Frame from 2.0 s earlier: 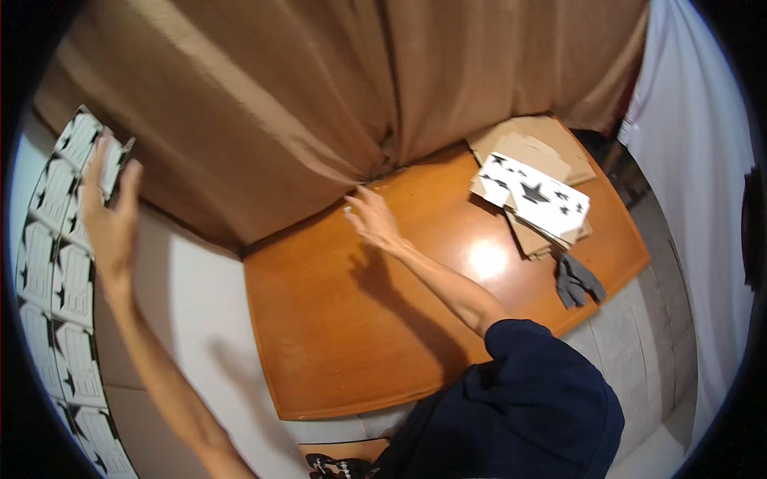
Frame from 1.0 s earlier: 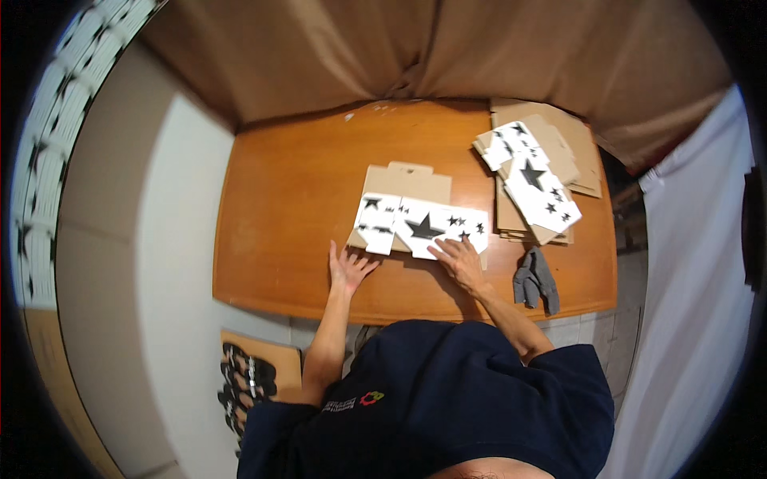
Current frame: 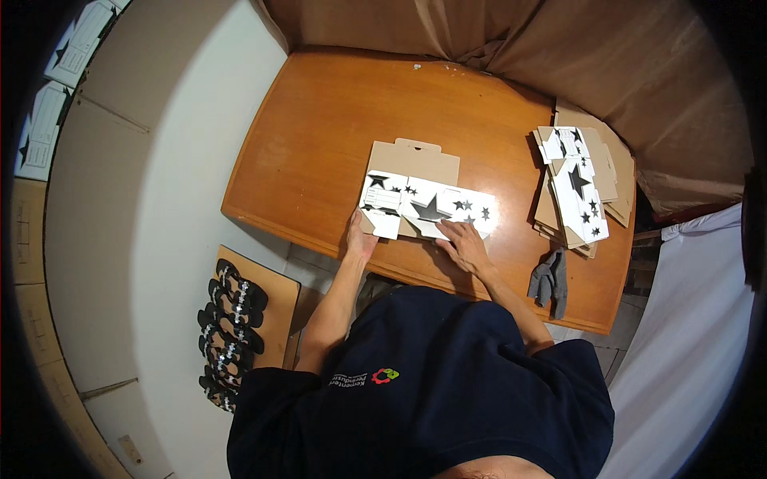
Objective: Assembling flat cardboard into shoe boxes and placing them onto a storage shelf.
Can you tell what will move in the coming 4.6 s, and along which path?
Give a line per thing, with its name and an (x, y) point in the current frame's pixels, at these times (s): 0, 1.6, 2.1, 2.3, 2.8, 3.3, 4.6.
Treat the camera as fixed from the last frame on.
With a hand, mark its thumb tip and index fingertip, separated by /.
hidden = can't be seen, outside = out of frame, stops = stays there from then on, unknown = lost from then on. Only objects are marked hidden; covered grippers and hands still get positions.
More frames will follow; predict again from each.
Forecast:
white shoe box with black stars: (427, 201) (451, 206) (447, 197) (445, 206) (444, 212) (441, 215) (436, 215)
left hand: (357, 209)/(366, 202) (392, 181)/(382, 160) (365, 184)/(370, 182) (362, 194)/(365, 188) (377, 200)/(351, 190) (392, 215)/(387, 200) (398, 205)/(384, 185)
right hand: (439, 243)/(440, 225) (480, 207)/(487, 180) (506, 193)/(517, 172) (500, 195)/(515, 174) (493, 234)/(497, 209) (469, 229)/(490, 209) (467, 201)/(478, 187)

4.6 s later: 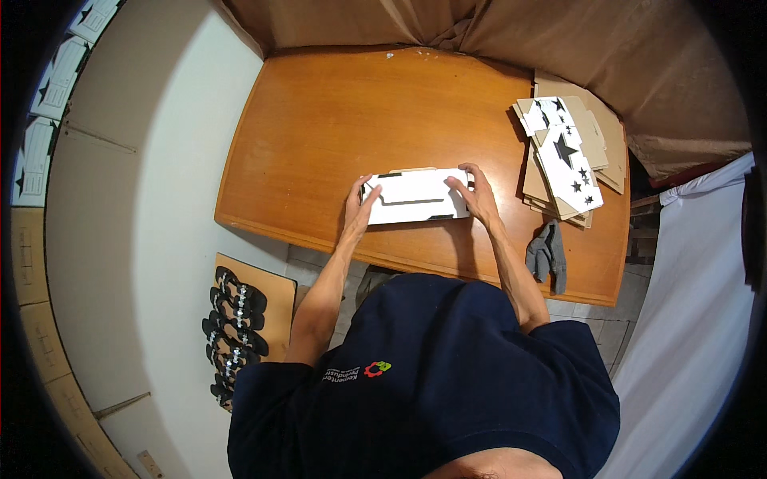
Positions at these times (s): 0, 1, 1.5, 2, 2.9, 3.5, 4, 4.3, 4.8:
white shoe box with black stars: (417, 196) (413, 182) (413, 184) (414, 185) (413, 181) (415, 184) (415, 193) stops
left hand: (382, 192)/(368, 174) (347, 171)/(359, 177) (359, 194)/(360, 186) (371, 205)/(356, 190) (372, 204)/(356, 187) (374, 202)/(354, 175) (377, 217)/(379, 190) (397, 221)/(393, 187) (398, 220)/(396, 195)
right hand: (451, 181)/(462, 166) (476, 161)/(471, 166) (475, 180)/(467, 179) (461, 196)/(469, 182) (457, 200)/(472, 174) (464, 183)/(461, 160) (440, 222)/(446, 188) (435, 226)/(438, 194) (440, 220)/(440, 194)

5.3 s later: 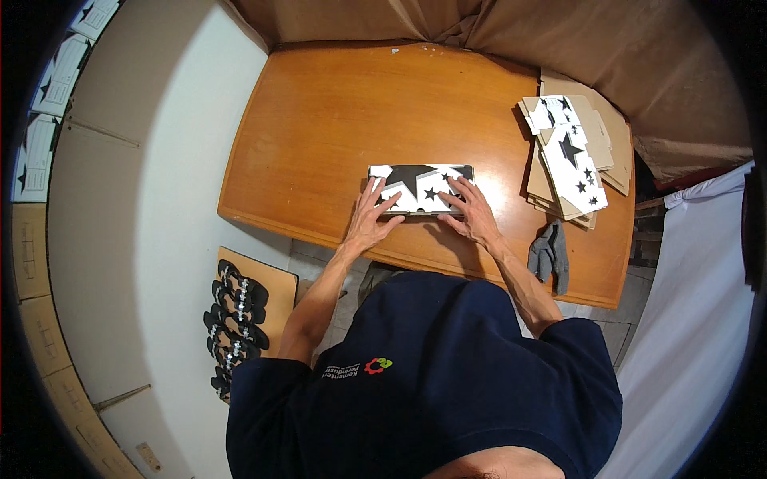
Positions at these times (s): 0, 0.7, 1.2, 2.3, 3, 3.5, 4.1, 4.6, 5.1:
white shoe box with black stars: (421, 189) (420, 192) (419, 192) (420, 190) (407, 174) (404, 178) (403, 178) (399, 174) (302, 150)
left hand: (401, 219)/(402, 195) (412, 223)/(415, 209) (413, 224)/(412, 218) (411, 218)/(411, 206) (360, 177)/(337, 172) (362, 178)/(351, 168) (367, 167)/(346, 155) (426, 212)/(420, 181) (327, 163)/(315, 146)
right hand: (442, 218)/(441, 194) (428, 221)/(430, 213) (427, 225)/(428, 219) (427, 218)/(431, 210) (461, 177)/(482, 173) (455, 168)/(465, 162) (444, 169)/(453, 162) (531, 170)/(552, 161) (556, 170)/(563, 165)

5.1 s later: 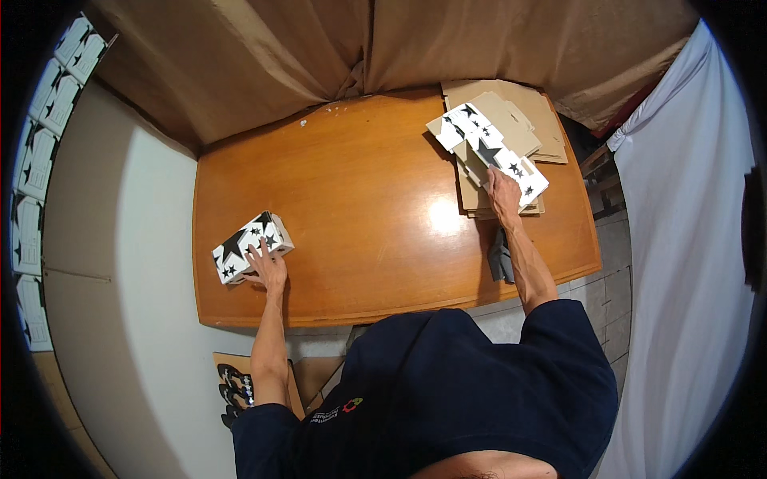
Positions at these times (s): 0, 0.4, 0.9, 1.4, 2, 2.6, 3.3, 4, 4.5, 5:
white shoe box with black stars: (490, 153) (372, 213) (372, 248) (378, 223) (378, 221) (370, 231) (369, 240) (370, 241) (369, 241) (360, 220)
left hand: (279, 251)/(263, 238) (311, 235)/(297, 224) (335, 258)/(313, 238) (335, 236)/(328, 229) (324, 224)/(329, 223) (348, 251)/(339, 239) (346, 245)/(311, 228) (345, 246)/(328, 233) (342, 244)/(314, 234) (293, 239)/(312, 233)
right hand: (486, 176)/(492, 168) (414, 223)/(414, 218) (364, 213)/(372, 213) (383, 183)/(388, 169) (416, 227)/(431, 188) (408, 228)/(415, 204) (395, 230)/(414, 196) (397, 222)/(406, 204) (396, 221)/(407, 199) (426, 185)/(409, 194)

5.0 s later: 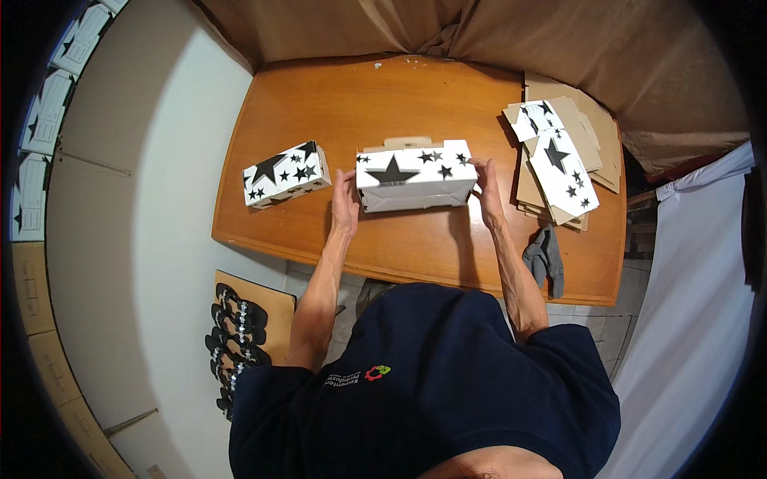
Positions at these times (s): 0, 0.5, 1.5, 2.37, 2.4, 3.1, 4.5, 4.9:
white shoe box with black stars: (415, 176) (411, 189) (410, 188) (406, 188) (408, 188) (412, 187) (409, 195) (410, 196)
left hand: (339, 175)/(359, 175) (359, 203)/(358, 195) (374, 228)/(371, 217) (393, 233)/(402, 217) (394, 234)/(403, 219) (396, 241)/(404, 230) (392, 225)/(385, 200) (390, 225)/(382, 200)
right hand: (491, 163)/(469, 166) (466, 190)/(463, 188) (455, 206)/(460, 191) (451, 212)/(460, 163) (452, 211)/(462, 162) (457, 160)/(465, 138) (434, 220)/(430, 198) (435, 221)/(431, 199)

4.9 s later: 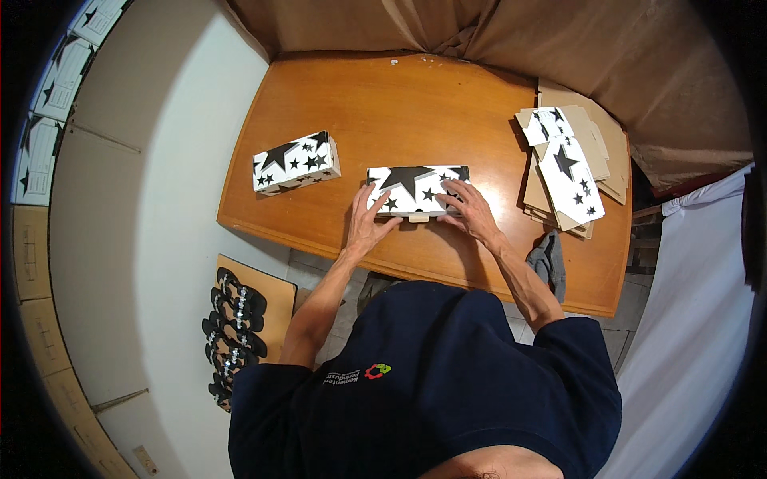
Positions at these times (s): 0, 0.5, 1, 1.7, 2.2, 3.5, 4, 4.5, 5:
white shoe box with black stars: (296, 163) (296, 163) (296, 163) (296, 163) (296, 163) (296, 163) (292, 178) (285, 183) (313, 184)
white shoe box with black stars: (418, 192) (417, 190) (416, 190) (417, 192) (418, 192) (295, 149) (289, 152) (284, 158) (296, 161)
left hand: (397, 219)/(391, 193) (398, 216)/(392, 193) (400, 222)/(398, 201) (408, 222)/(411, 213) (408, 223)/(409, 218) (258, 171)/(250, 170) (260, 175)/(262, 176) (253, 176)/(253, 186) (300, 197)/(312, 193)
right hand: (442, 218)/(439, 196) (441, 214)/(437, 196) (431, 224)/(432, 202) (429, 221)/(423, 211) (430, 224)/(424, 215) (340, 134)/(349, 124) (323, 141)/(326, 137) (323, 137)/(330, 133) (336, 181)/(345, 166)

